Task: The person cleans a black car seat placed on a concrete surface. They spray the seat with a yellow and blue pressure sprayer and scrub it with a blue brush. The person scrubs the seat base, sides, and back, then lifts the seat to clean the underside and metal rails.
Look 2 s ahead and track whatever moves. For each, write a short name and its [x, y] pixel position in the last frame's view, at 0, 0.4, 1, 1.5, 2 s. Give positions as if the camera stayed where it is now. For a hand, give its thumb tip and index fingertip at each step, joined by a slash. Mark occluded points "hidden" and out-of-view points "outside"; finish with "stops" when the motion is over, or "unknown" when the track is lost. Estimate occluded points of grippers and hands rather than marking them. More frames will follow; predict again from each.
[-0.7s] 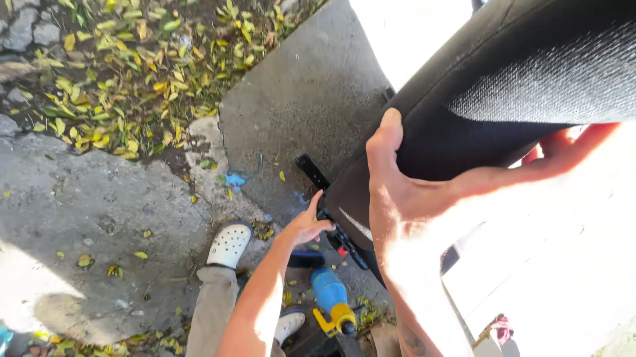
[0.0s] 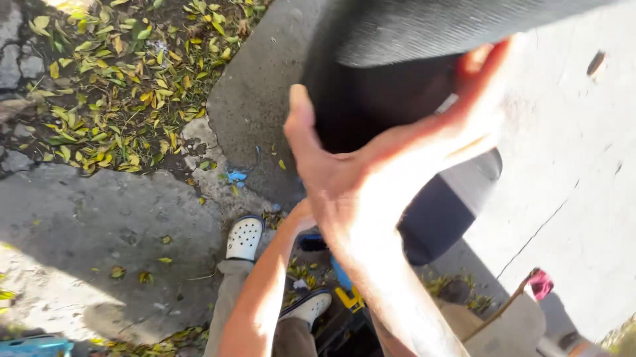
black and gray car seat: [412, 104] [353, 135] stops
yellow and blue pressure sprayer: [345, 284] [345, 284] [361, 278] outside outside
left hand: [326, 212]/[322, 199] [310, 231]/[294, 209] [370, 292]/[373, 278] outside outside
right hand: [308, 97]/[490, 55] [409, 260]/[460, 236] [325, 285]/[330, 285] outside outside

